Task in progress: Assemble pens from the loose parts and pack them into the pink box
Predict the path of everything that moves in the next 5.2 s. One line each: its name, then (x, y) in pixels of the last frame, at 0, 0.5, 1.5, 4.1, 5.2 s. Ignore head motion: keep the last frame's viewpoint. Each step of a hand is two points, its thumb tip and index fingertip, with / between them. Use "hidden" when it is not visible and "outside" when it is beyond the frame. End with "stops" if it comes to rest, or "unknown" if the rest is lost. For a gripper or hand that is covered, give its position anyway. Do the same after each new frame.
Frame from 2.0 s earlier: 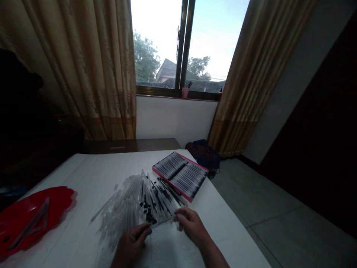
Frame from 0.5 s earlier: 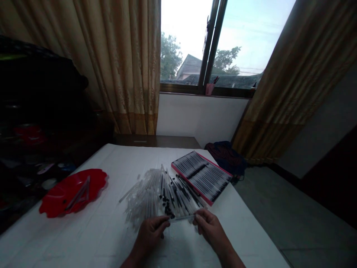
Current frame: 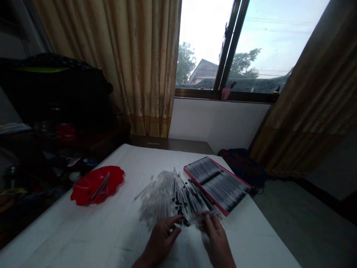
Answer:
clear pen with black ink: (199, 217) (193, 223) (164, 226) (218, 194) hidden
left hand: (178, 229)/(181, 218) (143, 217)/(141, 218) (153, 225)/(156, 221) unknown
right hand: (205, 215)/(200, 215) (194, 228)/(192, 220) (170, 230)/(167, 231) (217, 193)/(212, 193) (225, 225)/(217, 216)

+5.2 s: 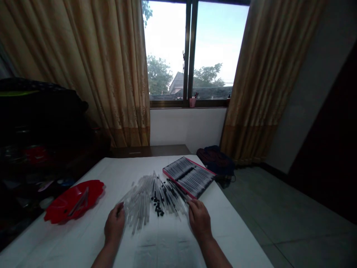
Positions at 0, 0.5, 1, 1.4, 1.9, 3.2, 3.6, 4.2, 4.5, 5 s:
clear pen barrel: hidden hidden hidden (153, 194) (152, 211) (150, 208) (132, 201) (135, 205) (138, 205) (138, 207)
black ink refill: hidden hidden hidden hidden hidden hidden hidden hidden (168, 199) (154, 204)
left hand: (122, 208)/(123, 204) (140, 212)/(140, 209) (150, 196)/(152, 199) (149, 196)/(153, 195) (146, 217)/(149, 212) (141, 202)/(142, 204) (132, 204)/(133, 201) (136, 209)/(138, 203) stops
right hand: (192, 206)/(187, 201) (189, 210)/(182, 207) (189, 210)/(183, 206) (188, 209)/(182, 204) (176, 209)/(172, 203) (159, 211)/(158, 214) (168, 205)/(166, 208) unknown

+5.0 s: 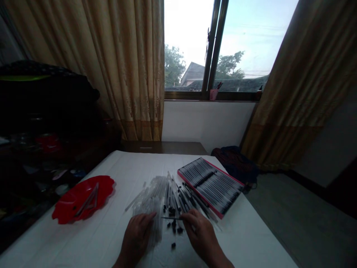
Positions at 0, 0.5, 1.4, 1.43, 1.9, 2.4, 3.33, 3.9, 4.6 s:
clear pen barrel: (151, 217) (157, 222) (161, 223) stops
black ink refill: (171, 218) (163, 219) hidden hidden hidden hidden hidden hidden hidden
left hand: (150, 224)/(154, 214) (156, 228)/(160, 220) stops
right hand: (185, 220)/(179, 220) (170, 231)/(163, 217) (169, 225)/(168, 225) (168, 225)/(167, 225) (173, 221)/(171, 223) (167, 227)/(166, 224) (168, 229)/(165, 226) (171, 230)/(166, 229) (167, 224)/(167, 223)

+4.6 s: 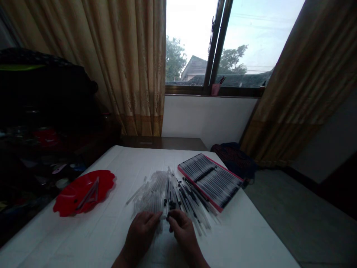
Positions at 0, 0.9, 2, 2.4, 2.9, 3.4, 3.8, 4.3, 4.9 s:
clear pen barrel: (163, 217) (163, 219) (164, 220) (164, 220) (165, 219) (164, 217) (166, 216) (167, 215) (160, 233)
left hand: (156, 222)/(161, 213) (156, 221)/(161, 214) (156, 222)/(163, 218) (157, 221)/(163, 217) (156, 221)/(162, 217) (157, 220)/(159, 211) (156, 221)/(156, 216) (154, 219)/(154, 215) (141, 236)/(142, 232)
right hand: (168, 217)/(168, 216) (169, 221)/(166, 219) (169, 220)/(167, 226) (169, 222)/(167, 221) (169, 221)/(167, 219) (176, 215)/(173, 222) (180, 213)/(176, 219) (183, 211)/(179, 214) (174, 234)/(172, 235)

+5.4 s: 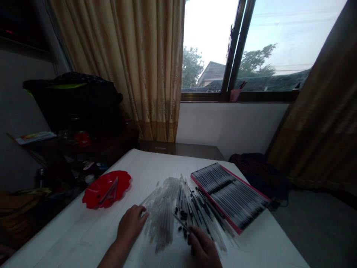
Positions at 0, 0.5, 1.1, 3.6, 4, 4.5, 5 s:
clear pen barrel: (182, 224) (178, 225) (171, 229) (243, 214) hidden hidden hidden
clear pen cap: (144, 211) (145, 212) (152, 217) hidden hidden hidden hidden
left hand: (146, 213)/(145, 213) (142, 214)/(146, 210) (150, 222)/(154, 217) (146, 209)/(148, 203) (145, 207)/(146, 206) (187, 210)/(192, 211) unknown
right hand: (192, 233)/(185, 230) (186, 234)/(181, 230) (178, 235)/(174, 232) (237, 209)/(232, 209) (222, 226)/(216, 219) (224, 228)/(219, 221) (226, 227)/(220, 220)

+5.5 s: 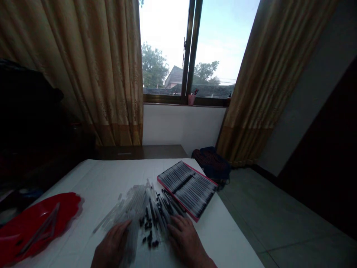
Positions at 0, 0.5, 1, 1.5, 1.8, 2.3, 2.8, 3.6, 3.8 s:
clear pen barrel: (127, 224) (120, 232) (125, 233) (126, 231) (126, 231) (129, 234) (129, 234) (106, 232) (117, 237)
black ink refill: hidden hidden hidden (159, 230) (158, 227) (150, 231) (137, 230) hidden hidden
left hand: (125, 236)/(130, 223) (119, 241)/(123, 228) (124, 242)/(128, 231) (122, 242)/(129, 230) (121, 242)/(129, 231) (122, 242)/(131, 233) (121, 246)/(129, 235) (108, 235)/(111, 229) (117, 241)/(120, 231)
right hand: (170, 236)/(166, 227) (178, 233)/(174, 227) (176, 220)/(175, 220) (168, 233)/(163, 232) (168, 230)/(163, 229) (165, 227)/(160, 230) (137, 235)/(140, 214) (145, 219)/(141, 211) (159, 221)/(153, 221)

